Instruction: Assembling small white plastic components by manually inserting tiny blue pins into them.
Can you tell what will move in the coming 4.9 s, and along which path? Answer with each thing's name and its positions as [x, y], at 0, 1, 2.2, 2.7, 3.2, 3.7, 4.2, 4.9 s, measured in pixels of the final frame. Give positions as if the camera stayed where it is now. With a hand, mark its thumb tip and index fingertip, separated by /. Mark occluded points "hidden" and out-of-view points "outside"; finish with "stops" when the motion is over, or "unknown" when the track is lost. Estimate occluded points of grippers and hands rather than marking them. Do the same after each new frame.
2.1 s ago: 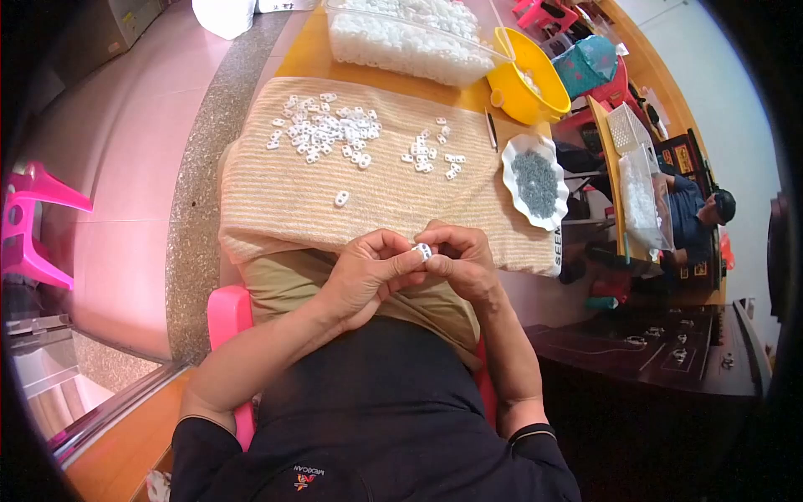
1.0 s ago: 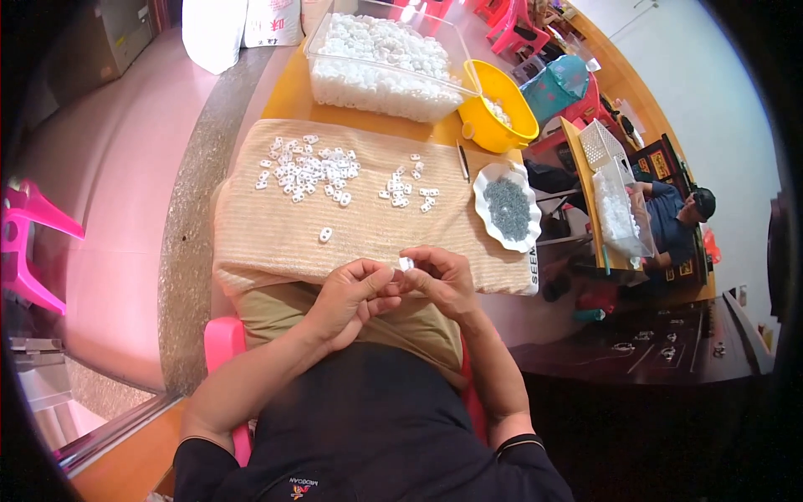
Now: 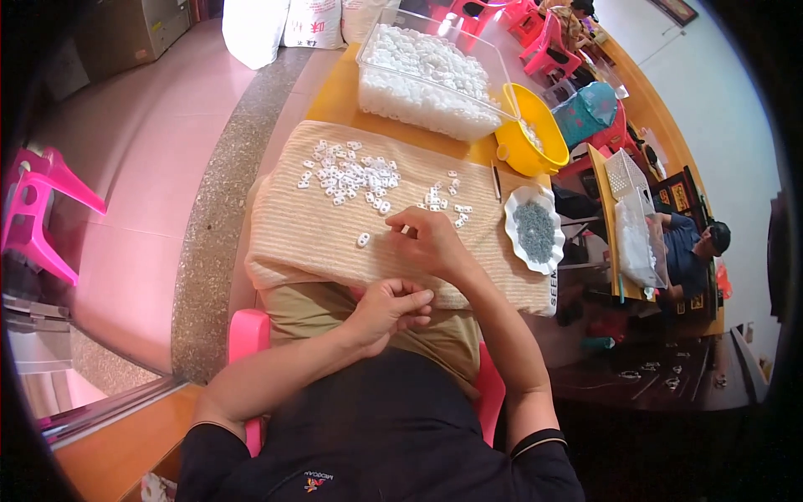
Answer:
white oval plastic housing: [363, 240] [389, 248] stops
flat white two-hole plate: [422, 207] [422, 207] [416, 271] [428, 284] [430, 293] stops
left hand: [427, 293]/[424, 295] [425, 292]/[421, 295] [412, 275]/[414, 273] [421, 286]/[422, 283] [424, 297]/[426, 287] stops
right hand: [395, 235]/[391, 221] [401, 251]/[401, 240] [421, 262]/[419, 257] [431, 285]/[425, 280] [494, 258]/[502, 246] [511, 252]/[523, 245] [512, 255]/[520, 248] [520, 254]/[521, 253]

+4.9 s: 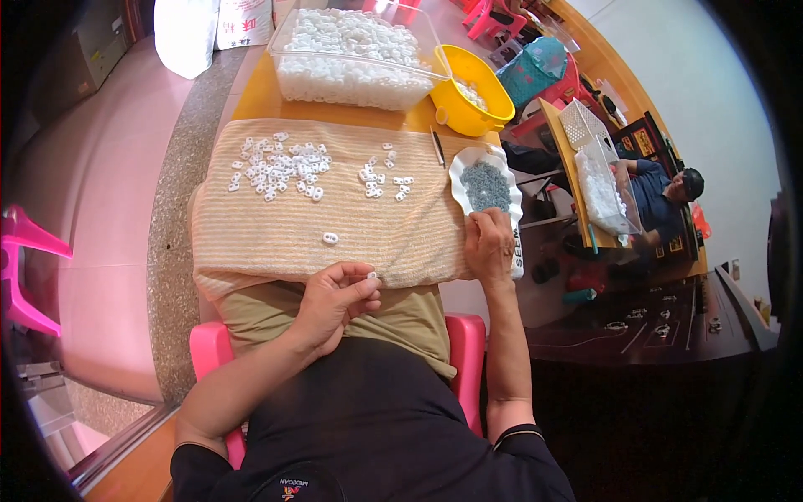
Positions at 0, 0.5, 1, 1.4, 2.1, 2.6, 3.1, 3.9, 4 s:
right hand: [474, 220]/[475, 218] [477, 217]/[478, 217] [480, 217]/[482, 216] [487, 214]/[489, 211] [392, 277]/[387, 277] stops

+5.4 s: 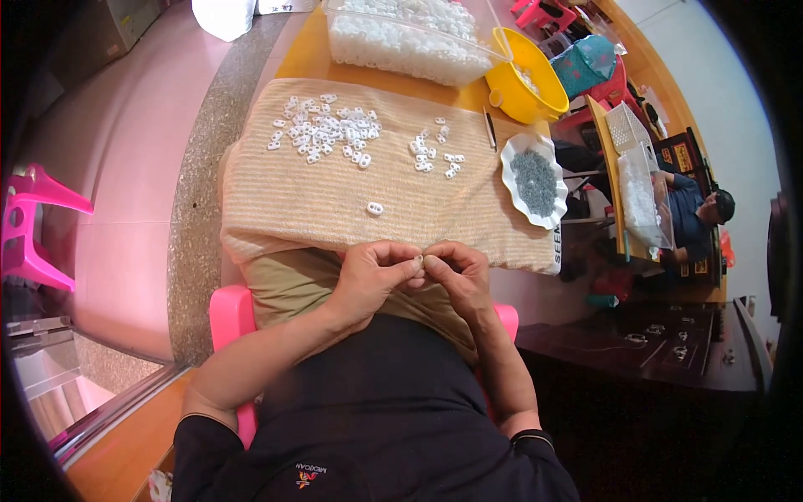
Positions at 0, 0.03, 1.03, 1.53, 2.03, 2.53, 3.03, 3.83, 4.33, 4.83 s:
white oval plastic housing: [375, 208] [375, 208] [375, 208] [375, 208] hidden hidden hidden [427, 234] [426, 235] [422, 239]
flat white two-hole plate: [418, 261] [418, 261] [419, 257] [423, 255] [428, 259] [422, 254] [413, 238] stops
tiny blue-grey pin: [423, 257] [423, 257] [425, 254] [432, 253] [437, 257] [430, 250] [421, 236] [417, 238] [418, 239] hidden
left hand: [419, 262]/[422, 255] [418, 261]/[422, 256] [418, 259]/[421, 252] [416, 258]/[421, 247] [423, 263]/[428, 250] [415, 256]/[420, 244] [403, 242]/[407, 233] [402, 240]/[404, 233] [403, 242]/[406, 236] [407, 242]/[410, 238]
right hand: [428, 258]/[422, 259] [428, 257]/[423, 259] [429, 257]/[426, 256] [420, 218]/[417, 211] [379, 217]/[384, 208] [389, 228]/[379, 213] [416, 245]/[407, 224] [429, 243]/[423, 222] [429, 246]/[423, 224] [425, 248]/[417, 227]

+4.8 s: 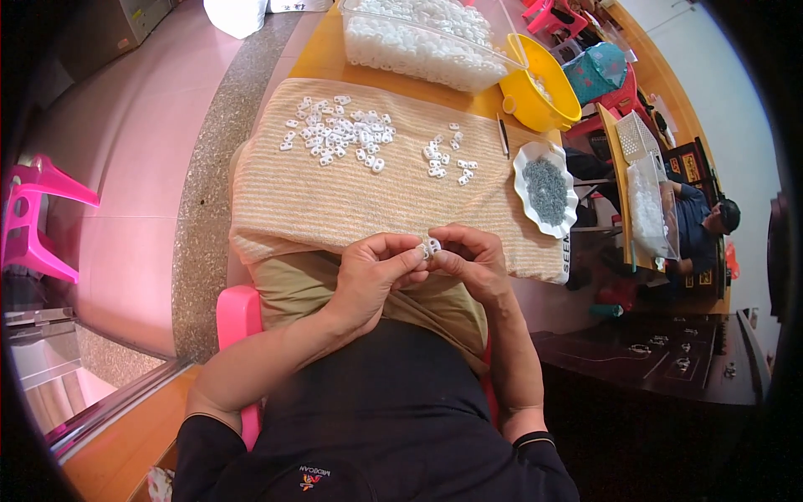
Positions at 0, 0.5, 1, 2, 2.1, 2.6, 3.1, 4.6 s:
left hand: [419, 249]/[422, 245] [418, 251]/[423, 245] [420, 253]/[424, 246] [430, 263]/[426, 262] [429, 264]/[425, 264] [410, 234]/[423, 245] [405, 230]/[421, 241] unknown
right hand: [437, 255]/[429, 234] [434, 257]/[427, 237] [435, 260]/[428, 238] [435, 275]/[431, 253] [433, 276]/[430, 253] [428, 265]/[427, 244] [424, 263]/[428, 243] [511, 143]/[512, 140]

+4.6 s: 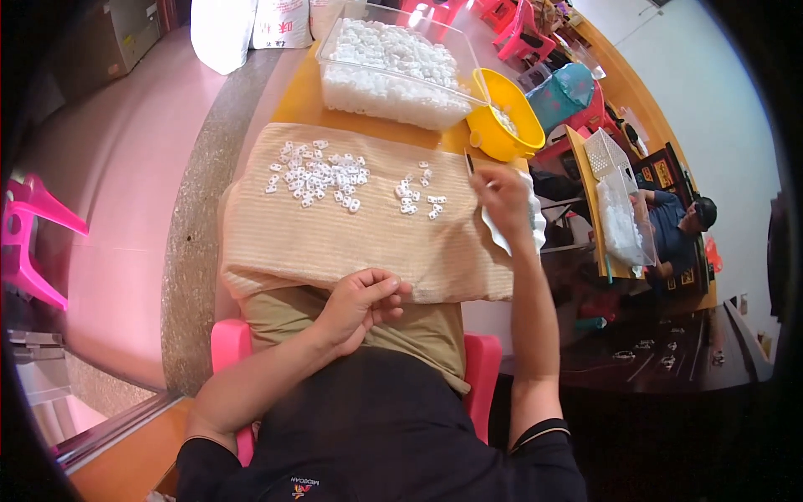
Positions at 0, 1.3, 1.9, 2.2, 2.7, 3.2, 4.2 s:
flat white two-hole plate: [433, 215] [404, 295] [407, 292] [403, 290] [395, 280] [397, 278] [404, 261]
right hand: [477, 178]/[479, 175] [407, 297]/[403, 285] [410, 299]/[412, 291] [425, 294]/[434, 281] [410, 295]/[419, 273] [411, 276]/[414, 270] [388, 298]/[405, 281]

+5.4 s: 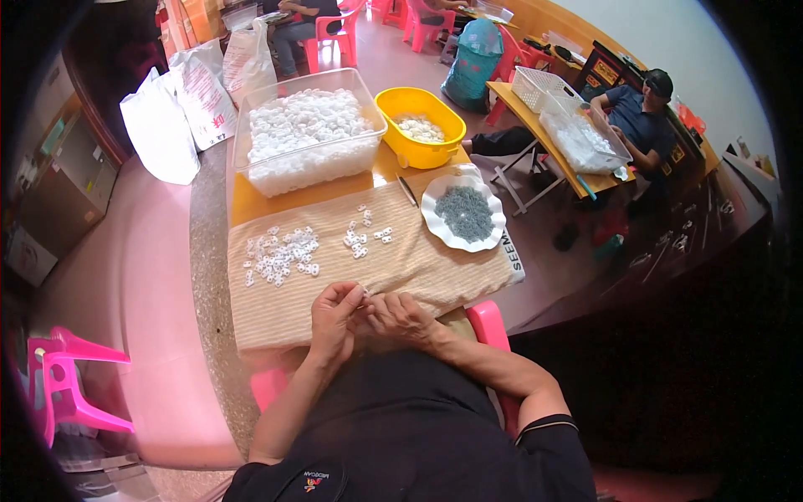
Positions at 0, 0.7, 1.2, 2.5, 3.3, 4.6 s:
flat white two-hole plate: [364, 291] [368, 288] [367, 286] [368, 272] [371, 274] [374, 277]
left hand: [358, 290]/[355, 286] [359, 285]/[357, 282] [359, 285]/[357, 281] [361, 271]/[360, 268] stops
right hand: [379, 313]/[383, 310] [378, 311]/[384, 311] [379, 311]/[384, 310] [437, 283]/[437, 265] [473, 252]/[474, 238] [476, 239]/[478, 235]

